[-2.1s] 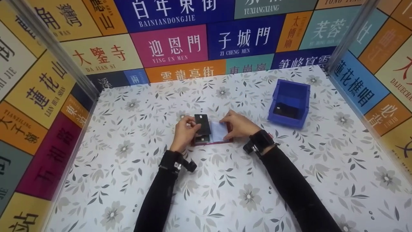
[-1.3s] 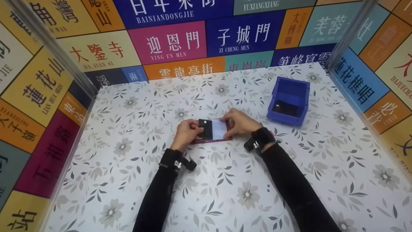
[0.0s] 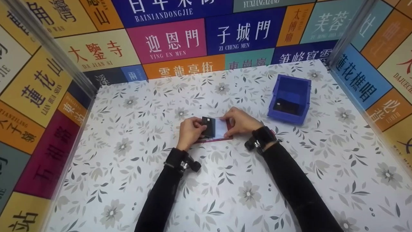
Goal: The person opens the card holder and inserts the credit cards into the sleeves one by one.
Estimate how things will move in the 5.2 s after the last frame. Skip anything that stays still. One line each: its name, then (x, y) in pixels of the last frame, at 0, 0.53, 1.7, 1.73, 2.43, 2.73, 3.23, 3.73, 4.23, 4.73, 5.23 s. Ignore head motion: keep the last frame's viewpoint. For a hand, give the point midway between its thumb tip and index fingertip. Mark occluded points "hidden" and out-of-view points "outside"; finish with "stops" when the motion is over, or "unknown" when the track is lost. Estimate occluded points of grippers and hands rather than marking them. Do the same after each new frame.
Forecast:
black credit card: (209, 127) (217, 127) (214, 128) (214, 128) (201, 128) hidden hidden hidden hidden hidden hidden
left hand: (209, 121) (215, 120) (209, 127) (209, 127) (207, 125) (207, 129) stops
right hand: (226, 126) (227, 126) (227, 122) (227, 122) (211, 131) (234, 96) (281, 98) (283, 102) (283, 104) (283, 104) (286, 102)

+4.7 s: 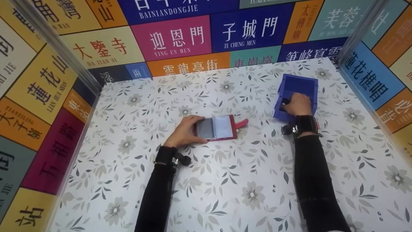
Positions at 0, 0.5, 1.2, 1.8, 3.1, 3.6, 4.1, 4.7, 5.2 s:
black credit card: hidden hidden (290, 97) (297, 91) (261, 90) (219, 115) (220, 118) (217, 127) (214, 127)
right hand: (289, 103) (292, 101) (293, 89) (298, 78) (265, 86) (228, 112) (227, 115) (225, 124) (222, 124)

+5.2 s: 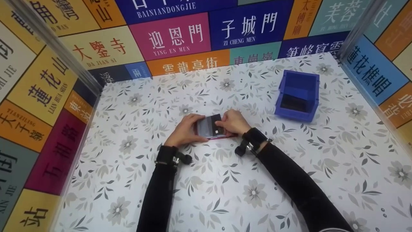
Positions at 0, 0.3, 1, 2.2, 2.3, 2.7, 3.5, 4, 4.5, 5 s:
black credit card: (215, 125) (211, 126) (204, 127) stops
black credit card: hidden hidden hidden hidden hidden hidden hidden hidden (295, 91) (306, 83)
right hand: (223, 122) (219, 123) (215, 124) (246, 76) (268, 66) (303, 77) (289, 100) (291, 95) (300, 83) (320, 72)

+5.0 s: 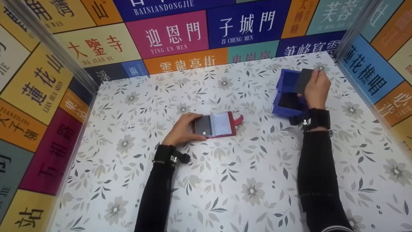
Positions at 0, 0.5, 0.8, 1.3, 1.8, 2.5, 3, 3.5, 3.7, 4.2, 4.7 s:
black credit card: (304, 82) (302, 78) (293, 78) (243, 94) (216, 112) (210, 117) (206, 114) (204, 114) (202, 112) (204, 108) (207, 114)
left hand: (208, 124) (208, 124) (203, 112) (195, 104) (212, 108) (211, 109) (207, 106) (204, 107) (204, 107) (209, 105) (206, 110)
right hand: (317, 71) (317, 70) (304, 69) (252, 84) (224, 101) (218, 105) (222, 115) (228, 122) stops

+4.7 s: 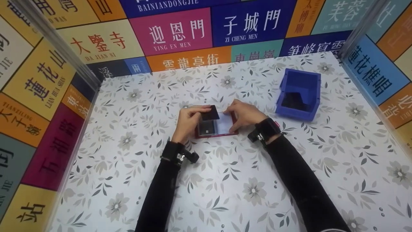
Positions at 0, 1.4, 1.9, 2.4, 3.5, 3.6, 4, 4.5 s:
black credit card: (209, 113) (209, 122) (209, 121) (209, 121) (214, 124) (215, 124) (218, 123) (223, 123)
left hand: (209, 108) (210, 112) (210, 113) (209, 113) (215, 115) (215, 115) (218, 116) (223, 122)

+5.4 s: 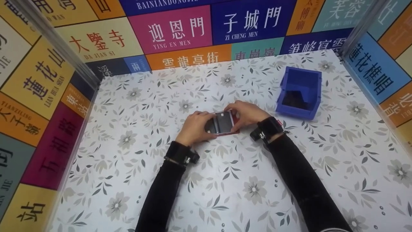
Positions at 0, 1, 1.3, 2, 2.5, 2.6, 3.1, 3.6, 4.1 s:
black credit card: (224, 122) (220, 120) (210, 121) hidden hidden hidden hidden hidden hidden
right hand: (232, 119) (229, 113) (219, 116) (227, 101) (307, 70) (306, 77) (299, 94) (296, 90) (296, 95)

